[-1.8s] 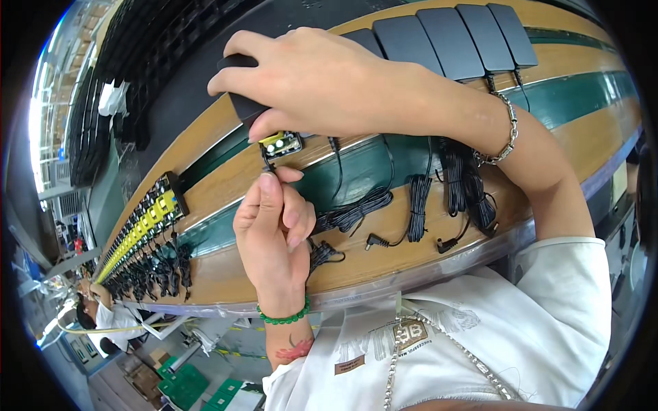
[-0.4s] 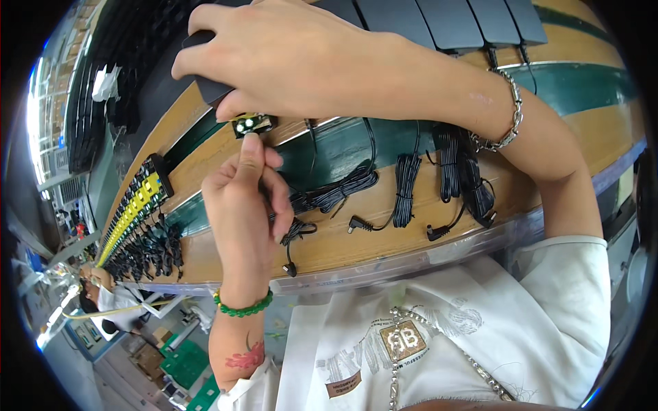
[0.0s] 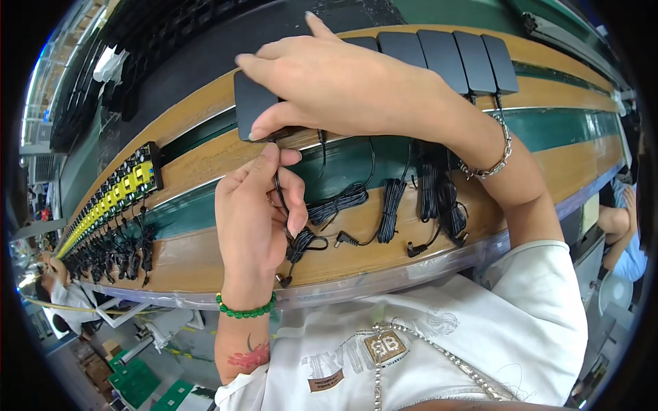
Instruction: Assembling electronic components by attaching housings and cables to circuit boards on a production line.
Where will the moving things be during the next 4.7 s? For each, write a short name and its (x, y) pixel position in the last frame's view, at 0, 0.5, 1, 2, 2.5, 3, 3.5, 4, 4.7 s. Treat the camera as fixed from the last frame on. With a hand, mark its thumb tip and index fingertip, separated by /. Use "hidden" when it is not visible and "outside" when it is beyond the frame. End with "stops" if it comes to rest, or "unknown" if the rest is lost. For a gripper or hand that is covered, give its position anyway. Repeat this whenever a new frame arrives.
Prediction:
black adapter cover: (257, 105) (263, 99) (275, 100) (327, 67) hidden hidden hidden hidden hidden
black power adapter with cable: (360, 45) (360, 45) (360, 45) (366, 65) (564, 79) hidden hidden hidden hidden
black power adapter with cable: (402, 49) (402, 49) (402, 49) (409, 61) (581, 87) hidden hidden hidden hidden
black power adapter with cable: (443, 60) (443, 60) (443, 60) (444, 58) (582, 87) hidden hidden hidden hidden
black power adapter with cable: (475, 63) (475, 63) (475, 63) (475, 59) (588, 89) hidden hidden hidden hidden
black power adapter with cable: (500, 65) (500, 65) (501, 64) (503, 62) (593, 93) hidden hidden hidden hidden
black adapter cover: hidden hidden hidden hidden hidden hidden (166, 57) (242, 36) (298, 125)
left hand: (263, 145)/(290, 155) (263, 145)/(285, 154) (285, 153)/(308, 149) (227, 246)/(225, 234) (230, 245)/(230, 236) (262, 244)/(266, 225) (262, 244)/(260, 228) (259, 234)/(261, 223) (277, 179)/(327, 147)
right hand: (267, 133)/(257, 85) (283, 129)/(270, 72) (305, 114)/(293, 68) (225, 91)/(229, 48) (508, 65)/(520, 37) (341, 6)/outside (163, 107)/(158, 82) (291, 58)/(257, 26) (306, 182)/(209, 53)

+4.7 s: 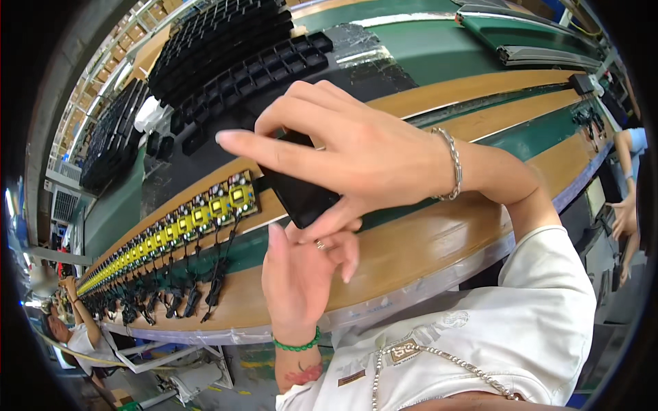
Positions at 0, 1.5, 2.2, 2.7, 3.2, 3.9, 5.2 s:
black adapter cover: (300, 185) (243, 153) (249, 149) (247, 151) (245, 161) (231, 198) (250, 193)
yellow circuit board with cable: (242, 194) (256, 197) (259, 196) (257, 198) (259, 201) hidden hidden
left hand: (291, 224)/(324, 201) (255, 230)/(256, 213) (247, 214)/(265, 215) (250, 216)/(272, 231) (253, 216)/(276, 234) (264, 218)/(289, 226) (192, 200)/(190, 183)
right hand: (310, 226)/(246, 143) (255, 181)/(228, 144) (256, 181)/(231, 146) (250, 182)/(234, 154) (247, 184)/(232, 147) (261, 206)/(240, 163) (190, 134)/(193, 160)

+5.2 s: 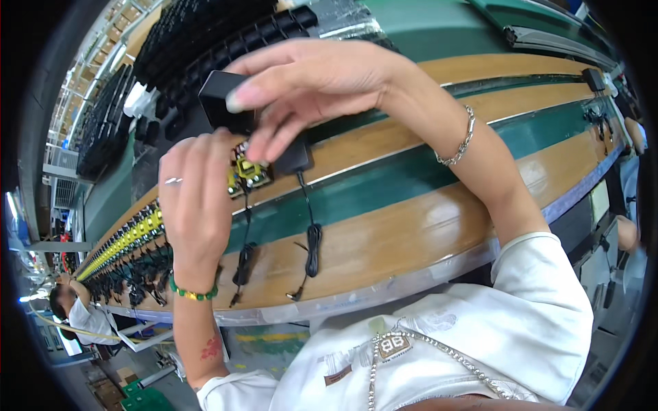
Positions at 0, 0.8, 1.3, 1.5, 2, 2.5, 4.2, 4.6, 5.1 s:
black adapter cover: (226, 101) (268, 111) (300, 103) (295, 102) (285, 115) (250, 126) (295, 146) (299, 153) (303, 153)
yellow circuit board with cable: (250, 167) (283, 156) (311, 151) (310, 150) (307, 157) (290, 164) hidden hidden hidden
black adapter cover: (179, 128) (179, 128) (179, 128) (179, 128) (179, 128) (179, 128) (179, 128) (178, 120) (192, 119)
left hand: (225, 163)/(225, 142) (283, 198)/(291, 194) (295, 188)/(300, 180) (303, 193)/(305, 183) (308, 196)/(316, 190) (285, 173)/(309, 180) (306, 182)/(328, 187) (167, 135)/(163, 131) (183, 144)/(173, 111)
right hand: (236, 85)/(229, 118) (279, 135)/(230, 130) (313, 126)/(262, 112) (312, 126)/(260, 113) (300, 132)/(262, 111) (291, 137)/(267, 120) (311, 157)/(289, 124) (318, 163)/(309, 128) (314, 165)/(299, 124)

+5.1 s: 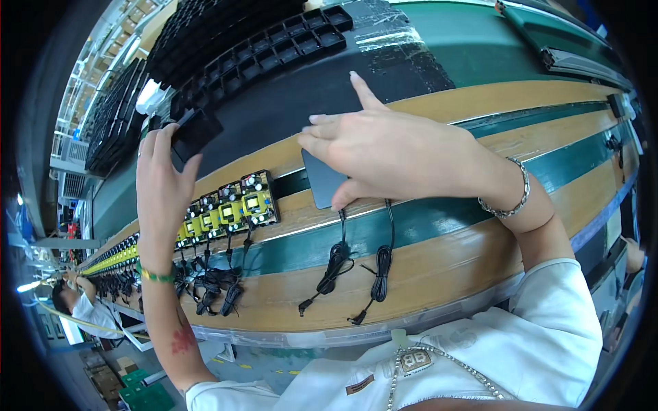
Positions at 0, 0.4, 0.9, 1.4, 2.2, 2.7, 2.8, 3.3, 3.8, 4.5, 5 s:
black adapter cover: (325, 180) (372, 152) stops
black adapter cover: (196, 134) (200, 166) (269, 139) (268, 122) (292, 139) (279, 142) (279, 141) (279, 132) (276, 130) (272, 130) (281, 128)
yellow circuit board with cable: (258, 199) (258, 199) (258, 199) (318, 195) (321, 185) (317, 193) (315, 194) (310, 203) (299, 206) (307, 202) (313, 199)
yellow circuit board with cable: (231, 209) (231, 209) (229, 210) (286, 193) stops
left hand: (187, 161)/(175, 125) (225, 210)/(197, 165) (248, 223)/(227, 200) (300, 240)/(281, 221) (320, 239)/(318, 225) (311, 229)/(314, 212) (312, 234)/(318, 219) (308, 214)/(330, 209) (295, 215)/(301, 213) (305, 213)/(329, 227) (306, 204)/(329, 227)
right hand: (338, 198)/(321, 148) (254, 252)/(211, 128) (270, 151)/(249, 101) (288, 138)/(255, 109) (301, 160)/(268, 122) (300, 169)/(270, 137) (302, 167)/(273, 136) (323, 174)/(289, 150) (307, 170)/(287, 148) (295, 169)/(280, 149) (303, 159)/(286, 139)

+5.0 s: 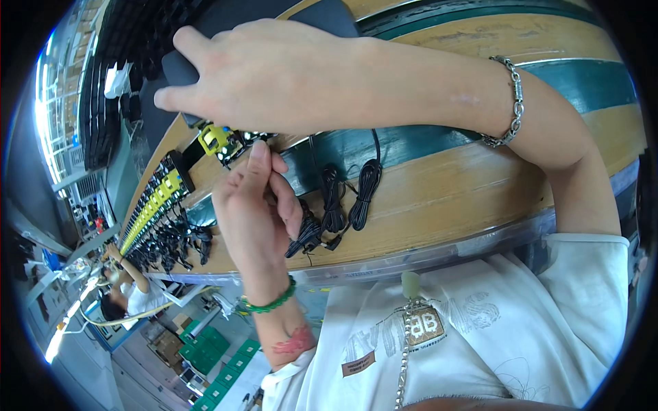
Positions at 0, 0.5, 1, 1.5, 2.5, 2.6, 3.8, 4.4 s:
black adapter cover: (183, 78) (224, 125) (231, 113) (229, 119) (226, 125) stops
black adapter cover: hidden hidden hidden hidden (210, 0) (177, 59) (186, 98) (184, 96)
yellow circuit board with cable: (219, 141) (219, 141) (219, 141) (219, 141) (219, 141) (219, 141) (248, 138) (245, 144)
left hand: (246, 145)/(278, 165) (268, 148)/(304, 158) (274, 142)/(314, 154) (231, 175)/(235, 161) (214, 181)/(208, 160) (207, 175)/(204, 148) (254, 183)/(253, 166) (250, 180)/(272, 168)
right hand: (230, 95)/(200, 84) (262, 110)/(203, 91) (277, 122)/(232, 63) (280, 116)/(273, 60) (249, 1)/outside (225, 64)/(218, 53) (226, 112)/(177, 100) (227, 106)/(196, 93)

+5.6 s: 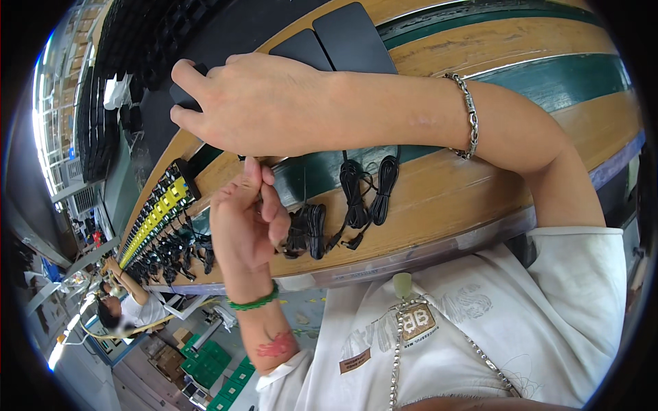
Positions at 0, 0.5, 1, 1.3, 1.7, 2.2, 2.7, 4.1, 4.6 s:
black adapter cover: (188, 92) (188, 100) (233, 134) (245, 122) (251, 110) (261, 103) (270, 94) hidden (211, 112)
black adapter cover: hidden hidden hidden hidden hidden hidden hidden (196, 174) (243, 204)
yellow circuit board with cable: (169, 196) (169, 196) (169, 196) (169, 196) (169, 196) (169, 196) (173, 196) (192, 174) (192, 174)
left hand: (244, 159)/(265, 176) (252, 160)/(280, 172) (258, 165)/(284, 168) (264, 161)/(290, 165) (265, 158)/(293, 164) (277, 158)/(303, 164) (186, 203)/(168, 202) (203, 204)/(225, 164) (215, 217)/(222, 190)
right hand: (238, 114)/(215, 105) (246, 116)/(215, 102) (256, 144)/(242, 108) (271, 132)/(241, 91) (269, 131)/(239, 83) (272, 129)/(246, 75) (283, 99)/(271, 59) (244, 174)/(139, 162) (262, 236)/(193, 207)

